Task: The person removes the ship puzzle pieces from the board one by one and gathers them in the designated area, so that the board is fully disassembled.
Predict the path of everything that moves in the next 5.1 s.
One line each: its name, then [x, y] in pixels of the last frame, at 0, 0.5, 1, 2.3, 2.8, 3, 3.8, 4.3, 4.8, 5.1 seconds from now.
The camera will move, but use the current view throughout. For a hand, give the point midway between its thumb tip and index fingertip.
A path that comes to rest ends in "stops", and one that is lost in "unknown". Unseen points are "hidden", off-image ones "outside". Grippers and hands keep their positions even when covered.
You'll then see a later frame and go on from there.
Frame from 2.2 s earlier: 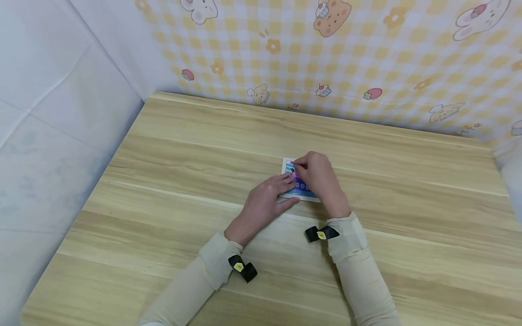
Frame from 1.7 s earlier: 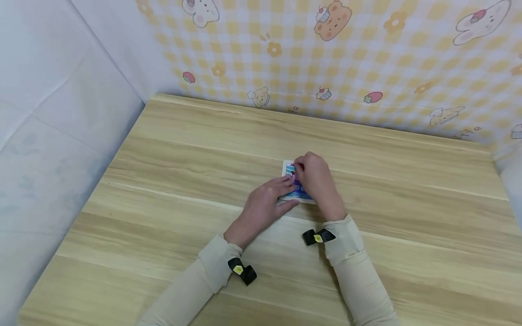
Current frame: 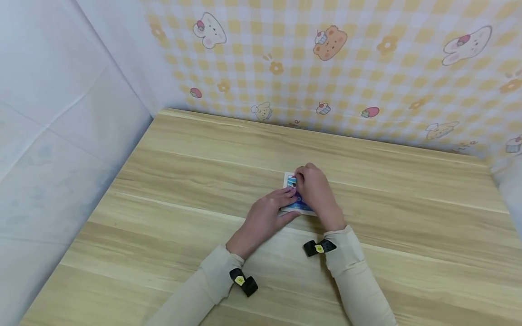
blue and white puzzle piece with dark spot: [292, 181] [292, 181] [292, 182] [294, 180] [306, 177] [311, 179] [353, 200] stops
right hand: [294, 175] [294, 175] [292, 177] [295, 177] [308, 174] [314, 177] [353, 197] [354, 195] [364, 187] [365, 182]

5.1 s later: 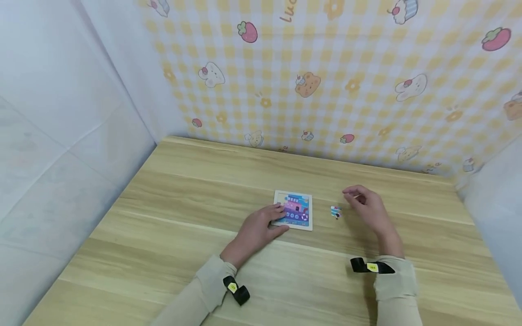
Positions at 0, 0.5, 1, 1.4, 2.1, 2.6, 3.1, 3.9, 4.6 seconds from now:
blue puzzle piece with ship windows: [293, 198] [293, 198] [293, 198] [293, 198] [293, 198] [292, 198] [294, 197] [293, 195] [348, 205]
left hand: [285, 221] [286, 222] [285, 221] [285, 219] [279, 208] stops
right hand: [342, 194] [297, 192] [284, 200] [284, 201] [284, 201] [284, 200] [285, 199] [291, 193] [349, 203]

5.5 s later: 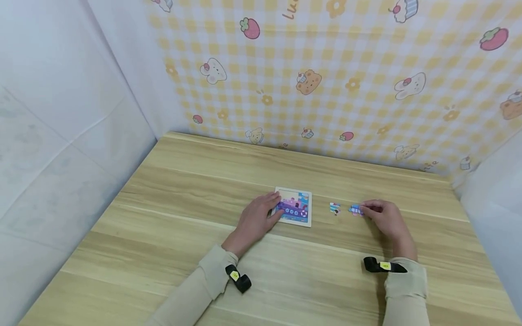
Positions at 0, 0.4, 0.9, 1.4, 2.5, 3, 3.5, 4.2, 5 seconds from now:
light blue sky puzzle piece: [303, 198] [303, 198] [303, 198] [303, 198] [303, 198] [301, 197] [299, 197] [301, 196] [327, 190]
right hand: [359, 208] [359, 208] [367, 200] [336, 197] [298, 201] [296, 202] [296, 203] [297, 197] [329, 187]

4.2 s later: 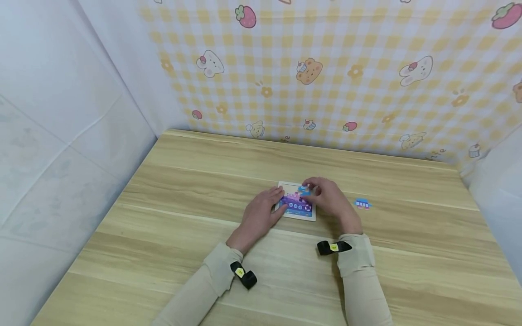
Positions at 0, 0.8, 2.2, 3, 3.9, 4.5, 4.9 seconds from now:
light blue sky puzzle piece: [304, 190] [331, 184] [386, 208] stops
right hand: [300, 192] [332, 180] [390, 207] [391, 208] [395, 202] [311, 183] [284, 193]

